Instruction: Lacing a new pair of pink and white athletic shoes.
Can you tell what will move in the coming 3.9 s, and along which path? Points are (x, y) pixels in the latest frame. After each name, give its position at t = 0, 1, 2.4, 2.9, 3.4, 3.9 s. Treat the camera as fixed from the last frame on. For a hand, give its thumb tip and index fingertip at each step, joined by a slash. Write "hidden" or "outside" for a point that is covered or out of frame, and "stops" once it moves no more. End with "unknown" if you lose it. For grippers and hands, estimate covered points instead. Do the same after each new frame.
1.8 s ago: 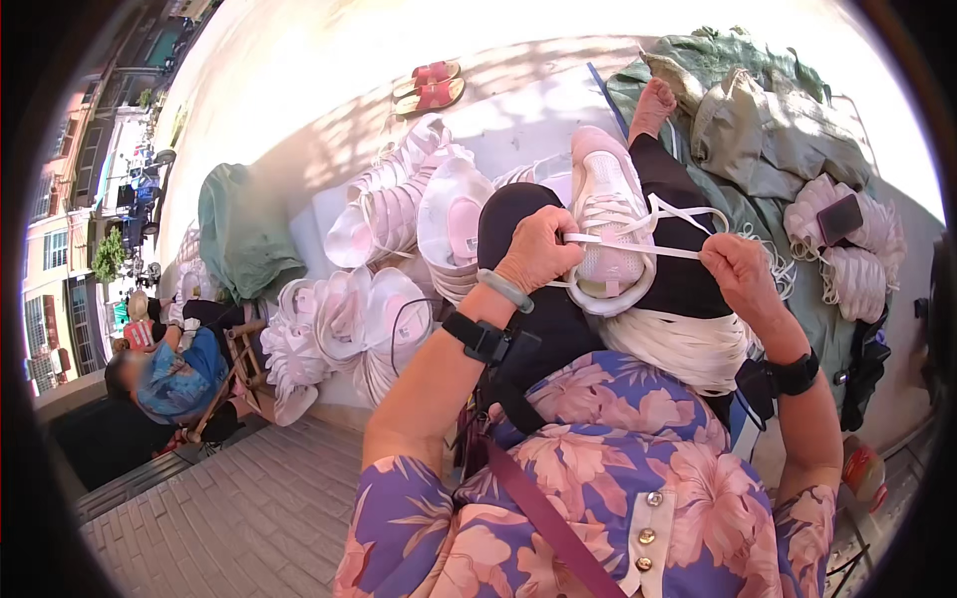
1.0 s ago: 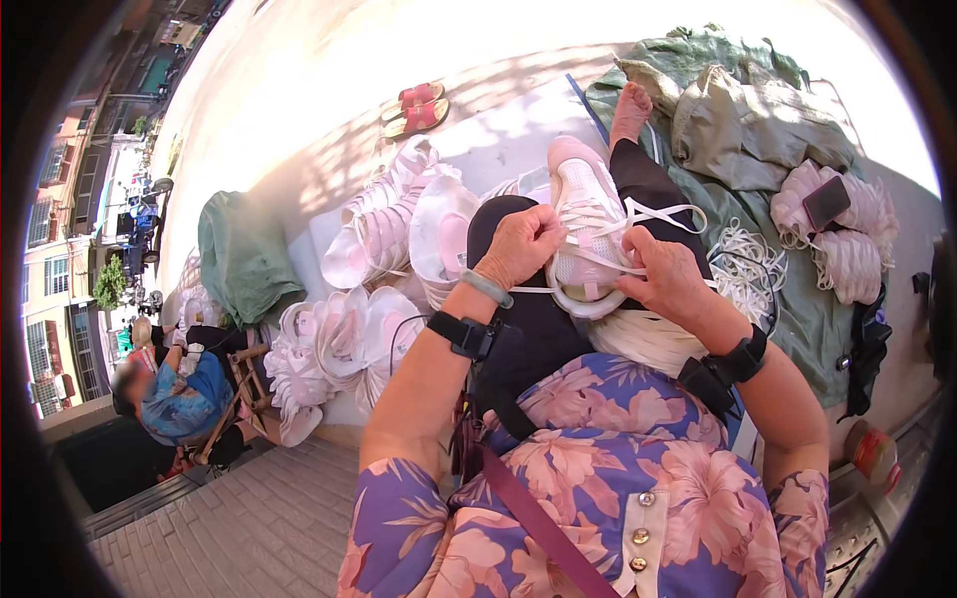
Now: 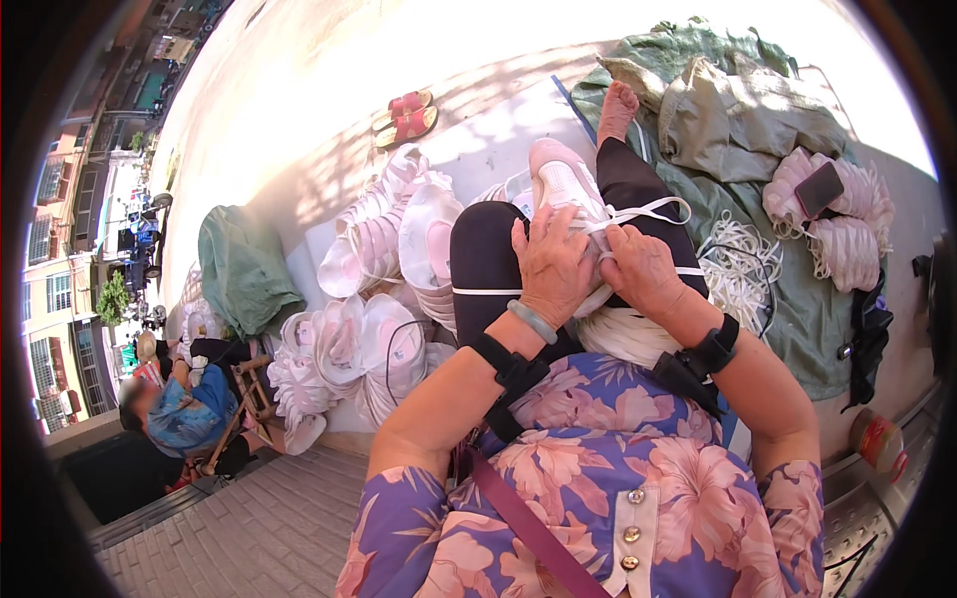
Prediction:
pink and white shoe upper: (568, 202) (579, 229) stops
white shoelace: (610, 218) (584, 247) stops
left hand: (587, 255)/(581, 247) (488, 298)/(483, 300) (532, 281)/(529, 271) (517, 310)/(510, 309) (497, 294)/(497, 284) (415, 306)/(409, 308)
right hand: (608, 261)/(613, 245) (622, 262)/(624, 256) (612, 214)/(610, 227) (617, 225)/(608, 220) (668, 263)/(666, 252) (751, 254)/(746, 243)

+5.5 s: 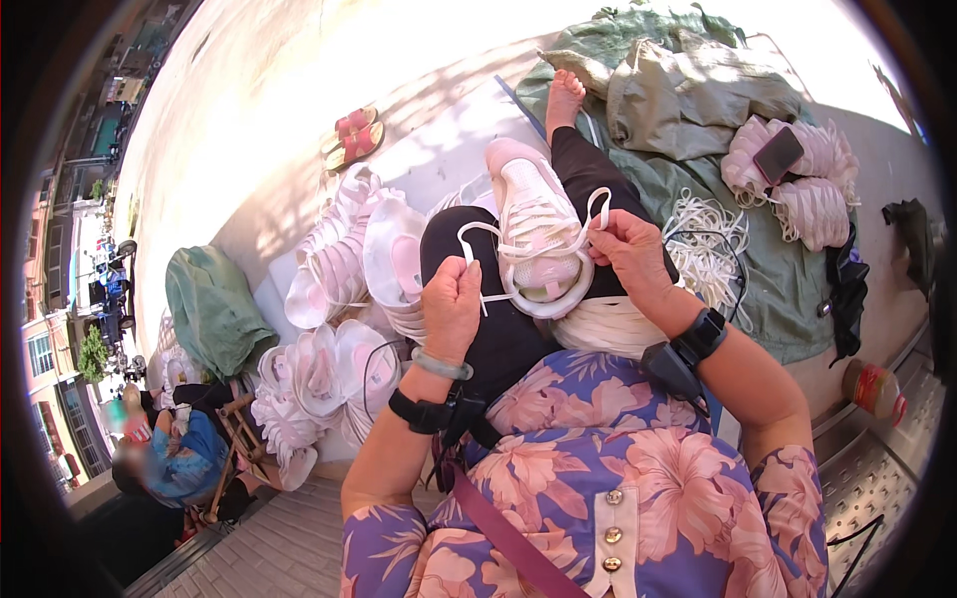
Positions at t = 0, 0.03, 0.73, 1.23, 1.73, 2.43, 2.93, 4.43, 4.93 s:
left hand: (473, 265)/(476, 279) (474, 265)/(477, 279) (492, 259)/(485, 260) (495, 247)/(487, 248) (495, 247)/(487, 247) (476, 246)/(482, 255) (546, 268)/(546, 264) (506, 316)/(501, 323) (494, 251)/(489, 244)
right hand: (589, 230)/(591, 233) (590, 231)/(590, 233) (589, 245)/(610, 248) (538, 267)/(530, 272) (531, 267)/(521, 270) (616, 283)/(612, 293) (610, 243)/(616, 257) (596, 215)/(587, 232) (578, 228)/(583, 226)

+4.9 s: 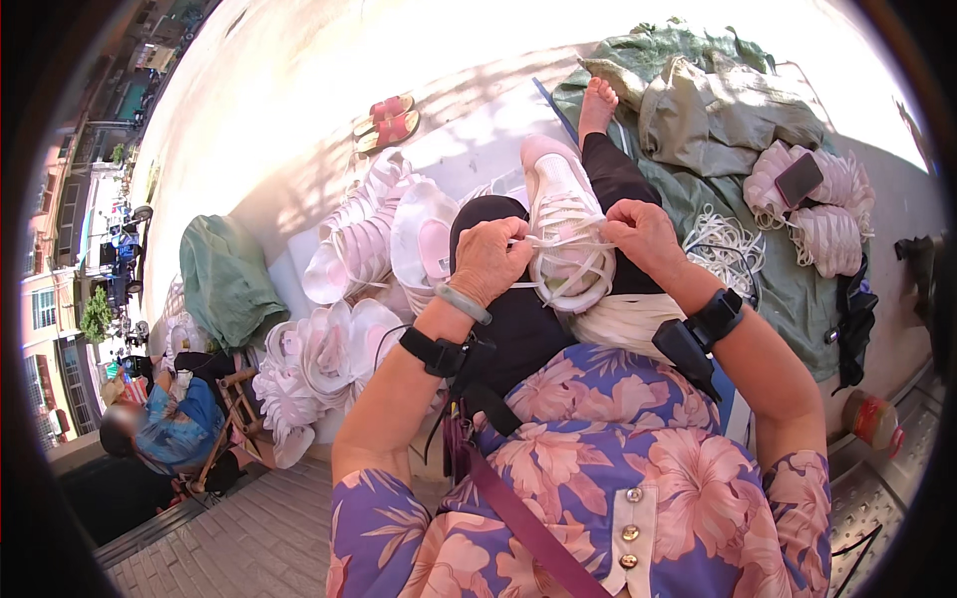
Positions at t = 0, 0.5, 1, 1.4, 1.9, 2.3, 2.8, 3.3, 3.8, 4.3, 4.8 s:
pink and white shoe upper: (567, 224) (565, 226) (567, 227) (566, 224) (568, 225) (566, 227) (565, 227) (560, 225) (557, 221) stops
pink and white shoe upper: (425, 235) (425, 235) (425, 235) (425, 235) (425, 235) (425, 235) (425, 235) (425, 235) (430, 238) (446, 233) (449, 234)
left hand: (527, 240)/(521, 234) (535, 243)/(533, 236) (534, 233)/(531, 232) (508, 200)/(509, 201) (522, 246)/(519, 259) (525, 241)/(520, 254) (500, 233)/(509, 246) (451, 253)/(448, 264) (419, 266)/(401, 259) (428, 261)/(415, 247) (428, 263)/(420, 257)
right hand: (608, 226)/(612, 227) (601, 229)/(608, 227) (602, 230)/(610, 232) (618, 195)/(626, 199) (628, 244)/(619, 239) (606, 239)/(606, 240) (610, 234)/(611, 241) (604, 268)/(610, 238) (625, 269)/(623, 238) (628, 247)/(631, 221) (627, 241)/(628, 219)

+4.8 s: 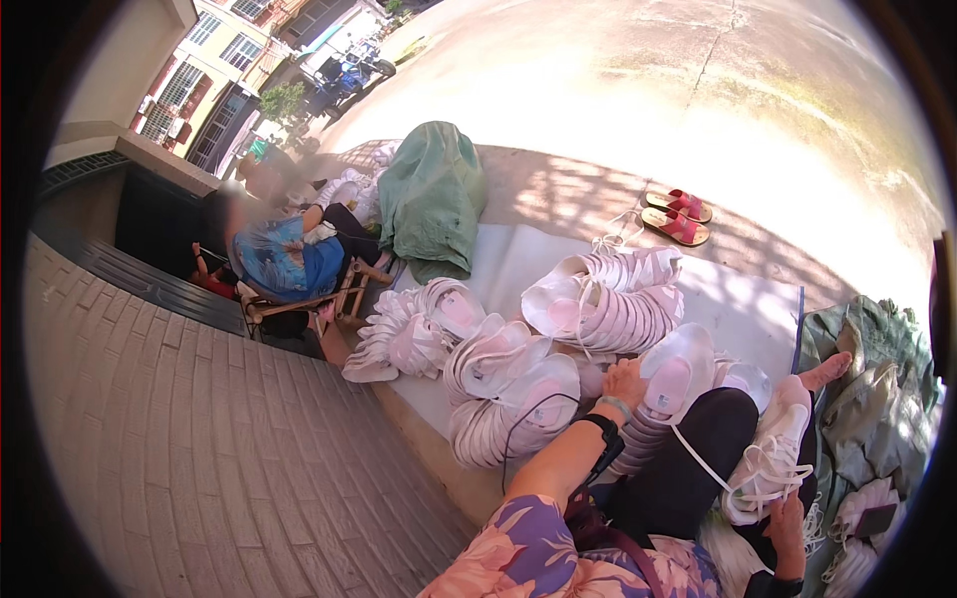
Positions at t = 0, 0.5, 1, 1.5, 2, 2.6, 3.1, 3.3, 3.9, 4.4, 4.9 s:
pink and white shoe upper: (769, 451) (772, 451) (774, 456) (780, 460) (786, 422) (786, 422) (786, 422) (786, 422) (777, 444) (770, 459) hidden
pink and white shoe upper: (676, 372) (660, 384) (691, 404) (740, 439) (745, 492) (752, 471) (747, 455) (727, 460) (765, 471) (705, 464) (744, 475)
left hand: (642, 377)/(639, 366) (629, 391)/(623, 390) (631, 388)/(626, 387) (685, 417)/(672, 414) (681, 534)/(710, 473) (693, 475)/(715, 445) (699, 417)/(681, 418) (717, 368)/(698, 370) (713, 467)/(712, 455) (689, 452)/(693, 453) (697, 465)/(700, 453)
right hand: (777, 497)/(786, 479) (777, 486)/(786, 470) (771, 503)/(783, 484) (765, 496)/(776, 481) (773, 506)/(783, 494) (746, 517)/(746, 482) (758, 493)/(758, 449) (736, 507)/(731, 472) (761, 542)/(762, 480) (784, 502)/(777, 493) (773, 480)/(794, 450)

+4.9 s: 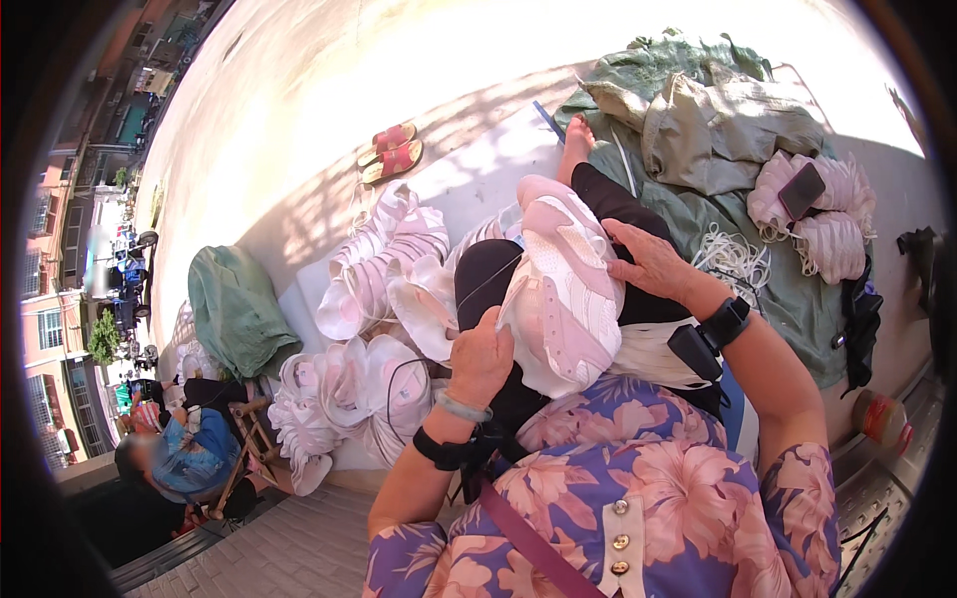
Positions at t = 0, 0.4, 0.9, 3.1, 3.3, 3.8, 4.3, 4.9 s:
pink and white shoe upper: (565, 292) (565, 274) (565, 261) (573, 257) stops
white shoelace: hidden hidden hidden hidden hidden (705, 335) (698, 303) (611, 295)
left hand: (506, 326)/(505, 313) (520, 298)/(510, 295) (546, 284)/(528, 280) unknown
right hand: (605, 268)/(607, 224) (619, 250)/(617, 232) (608, 283)/(619, 264) (710, 337)/(707, 330) (712, 338)/(711, 331) (725, 342)/(730, 339) (774, 257)/(776, 264) (620, 300)/(616, 292)

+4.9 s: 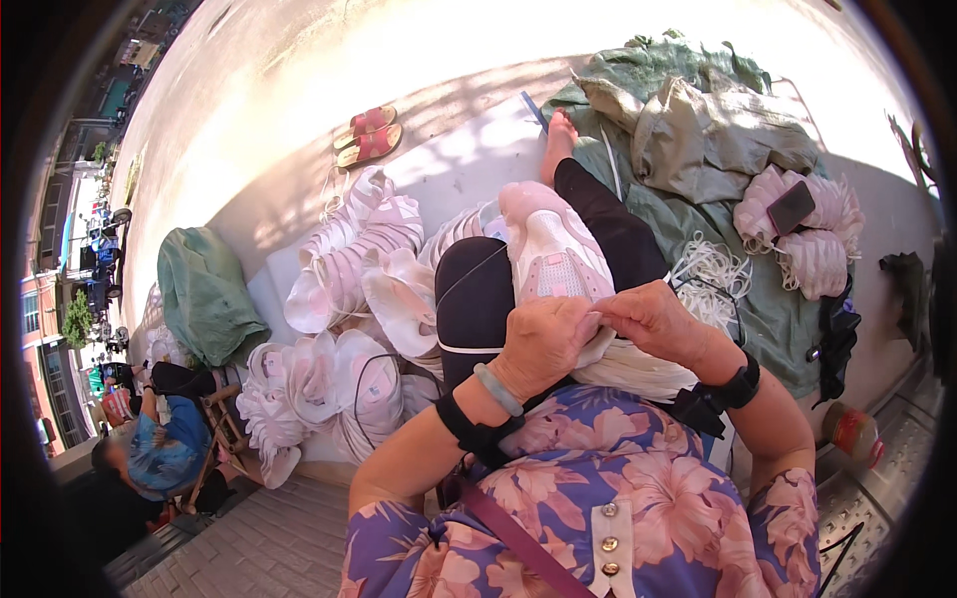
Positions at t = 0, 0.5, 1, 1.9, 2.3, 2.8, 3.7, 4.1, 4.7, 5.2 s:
pink and white shoe upper: (555, 257) (543, 256) (530, 258) (557, 283) stops
white shoelace: (597, 311) (638, 280) (665, 278) (573, 257) (572, 258) (567, 253) (564, 255) stops
left hand: (593, 323)/(589, 305) (619, 332)/(621, 302) (604, 324)/(607, 297) (555, 268)/(542, 250) (557, 268)/(546, 252) (551, 264)/(539, 247) (548, 269)/(538, 252) (548, 269)/(542, 257) (550, 273)/(551, 261) (544, 260)/(541, 258)
right hand: (606, 317)/(602, 308) (652, 280)/(647, 280) (671, 282)/(667, 286) (585, 259)/(586, 257) (585, 259)/(584, 257) (580, 257)/(580, 255) (580, 255)/(580, 252) (584, 254)/(584, 251) (578, 259)/(579, 257) (576, 261)/(575, 256)

